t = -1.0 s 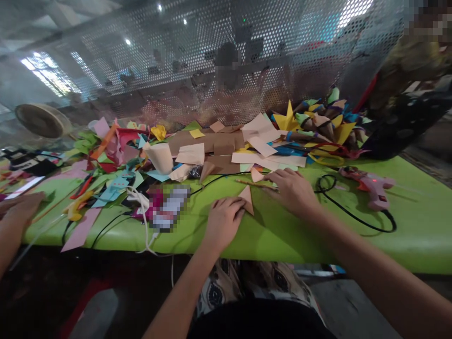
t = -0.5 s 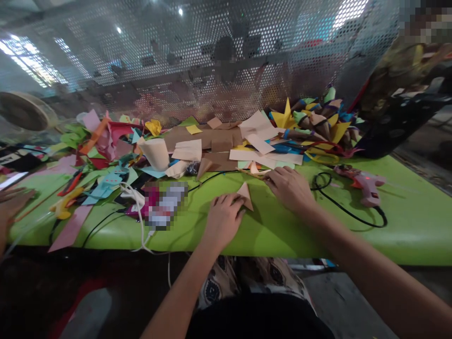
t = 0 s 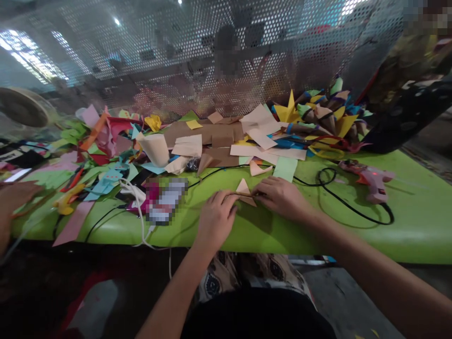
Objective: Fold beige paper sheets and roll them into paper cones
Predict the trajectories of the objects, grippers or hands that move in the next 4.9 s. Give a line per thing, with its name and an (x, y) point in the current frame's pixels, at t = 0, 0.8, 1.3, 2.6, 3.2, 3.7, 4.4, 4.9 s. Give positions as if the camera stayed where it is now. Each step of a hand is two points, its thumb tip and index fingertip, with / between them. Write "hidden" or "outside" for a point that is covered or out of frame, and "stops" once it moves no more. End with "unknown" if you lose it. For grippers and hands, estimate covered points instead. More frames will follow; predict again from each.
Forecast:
small beige paper piece: (244, 191) (244, 189) (243, 188) (242, 187) (242, 189) (242, 187) (242, 185) (242, 182)
left hand: (234, 207)/(240, 198) (241, 201)/(251, 197) (246, 202)/(249, 199) (244, 202)/(249, 200) (249, 216)/(254, 198) (250, 210)/(252, 195) (247, 204)/(252, 192) (248, 204)/(249, 189)
right hand: (258, 195)/(255, 196) (260, 202)/(261, 206) (258, 193)/(259, 196) (256, 197)/(253, 198) (261, 200)/(255, 199) (260, 198)/(251, 193) (261, 205)/(250, 193) (259, 206)/(250, 196)

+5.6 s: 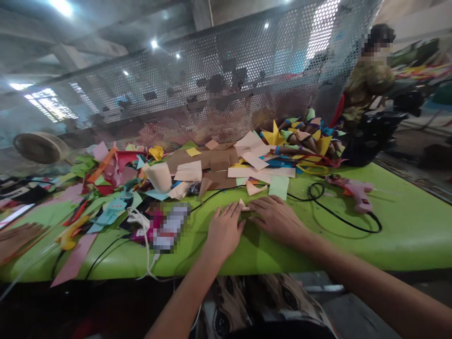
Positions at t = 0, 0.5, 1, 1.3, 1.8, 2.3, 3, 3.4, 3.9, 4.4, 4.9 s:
small beige paper piece: (242, 204) hidden hidden hidden hidden (242, 203) hidden hidden (242, 203) (246, 197) (248, 194)
thin rolling stick: (247, 211) hidden hidden hidden hidden hidden hidden hidden hidden (241, 195) (249, 191)
left hand: (244, 220)/(243, 205) (243, 214)/(242, 200) (243, 215)/(241, 200) (242, 214)/(240, 199) (242, 213)/(240, 199) (243, 220)/(241, 203) (242, 217)/(240, 200) (241, 216)/(240, 201) (242, 222)/(240, 204) (223, 187)/(222, 173) (239, 199)/(247, 193)
right hand: (250, 218)/(248, 207) (246, 224)/(243, 205) (245, 220)/(243, 201) (243, 217)/(242, 199) (243, 217)/(242, 198) (246, 228)/(242, 203) (246, 229)/(243, 201) (246, 229)/(242, 202) (249, 238)/(242, 206) (259, 182)/(255, 171) (259, 196)/(255, 196)

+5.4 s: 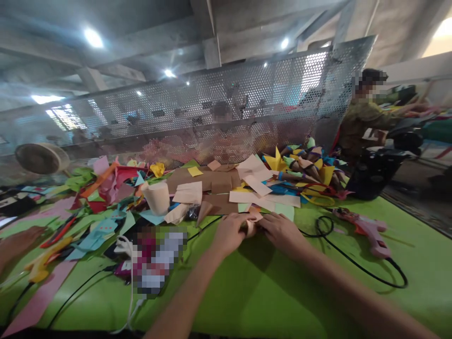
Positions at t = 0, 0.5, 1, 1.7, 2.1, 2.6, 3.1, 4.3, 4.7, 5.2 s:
small beige paper piece: (250, 227) (225, 201) (231, 205) (235, 204) (240, 204) (245, 206) (246, 206) (243, 207) (245, 209) (245, 210)
thin rolling stick: (256, 219) (268, 197) hidden hidden hidden hidden hidden hidden hidden hidden
left hand: (243, 230)/(256, 220) (226, 195)/(227, 198) (232, 211)/(233, 200) (237, 205)/(235, 209) (246, 206)/(248, 205) (247, 209)/(253, 211) (248, 218)/(255, 208) (247, 207)/(250, 207) (243, 206)/(249, 211) (243, 205)/(245, 216)
right hand: (266, 228)/(258, 229) (266, 199)/(261, 197) (260, 213)/(249, 204) (245, 211)/(248, 212) (252, 204)/(256, 209) (253, 204)/(260, 207) (251, 206)/(258, 206) (254, 205)/(256, 211) stops

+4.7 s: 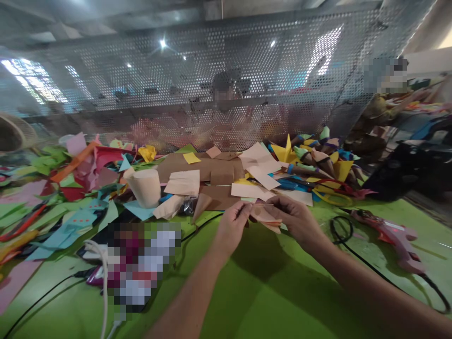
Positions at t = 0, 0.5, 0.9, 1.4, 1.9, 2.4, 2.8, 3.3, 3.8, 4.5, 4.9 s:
small beige paper piece: (257, 210) (257, 212) (256, 211) (256, 211) (255, 214) (255, 212) (237, 203) (233, 203) (238, 203) (244, 206) (244, 210)
curled beige paper piece: (269, 218) (269, 222) (272, 220) (272, 222) (266, 225) (267, 223) (271, 214) (265, 245) stops
pink hot glue gun: (396, 238) (396, 238) (396, 238) (396, 238) (396, 238) (396, 238) (396, 238) (395, 236) (438, 219) (283, 207) (277, 210)
left hand: (253, 205)/(258, 211) (252, 204)/(254, 216) (251, 203)/(250, 210) (258, 207)/(254, 212) (253, 203)/(251, 213) (257, 207)/(257, 207) (235, 201)/(233, 200) (235, 202)/(227, 192) (231, 202)/(226, 201) (236, 205)/(234, 203) (237, 209)/(232, 203)
right hand: (265, 206)/(266, 210) (265, 205)/(266, 212) (266, 205)/(267, 210) (268, 206)/(268, 211) (263, 210)/(264, 213) (265, 208)/(261, 210) (271, 210)/(266, 212) (393, 233)/(403, 239) (408, 227)/(419, 222) (278, 218)/(281, 225) (271, 222)/(269, 220)

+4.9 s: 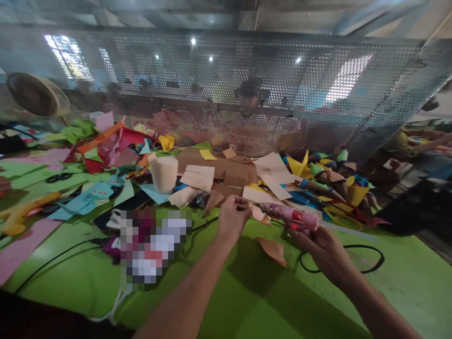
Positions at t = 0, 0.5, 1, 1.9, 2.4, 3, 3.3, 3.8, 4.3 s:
right hand: (287, 229)/(282, 227) (285, 226)/(281, 225) (286, 226)/(283, 229) (286, 227)/(286, 233) (287, 225)/(286, 232) (287, 226)/(291, 237) (287, 226)/(298, 240) (288, 225)/(293, 235) (289, 224)/(296, 238)

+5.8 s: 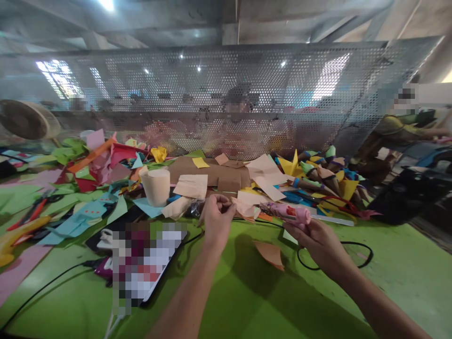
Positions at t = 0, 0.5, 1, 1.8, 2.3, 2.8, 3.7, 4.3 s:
pink hot glue gun: (290, 214) (290, 214) (290, 214) (291, 214) (292, 213) (322, 208) (419, 272) (421, 276)
left hand: (235, 205)/(226, 201) (234, 205)/(225, 202) (234, 204)/(226, 201) (236, 204)/(227, 202) (233, 203)/(224, 201) (233, 202)/(222, 199) (237, 204)/(228, 197) (243, 207)/(235, 203)
right hand: (285, 223)/(297, 239) (283, 224)/(297, 239) (284, 223)/(298, 238) (284, 224)/(294, 237) (284, 223)/(299, 239) (307, 217)/(306, 233) (411, 262)/(440, 290) (275, 255)/(277, 253)

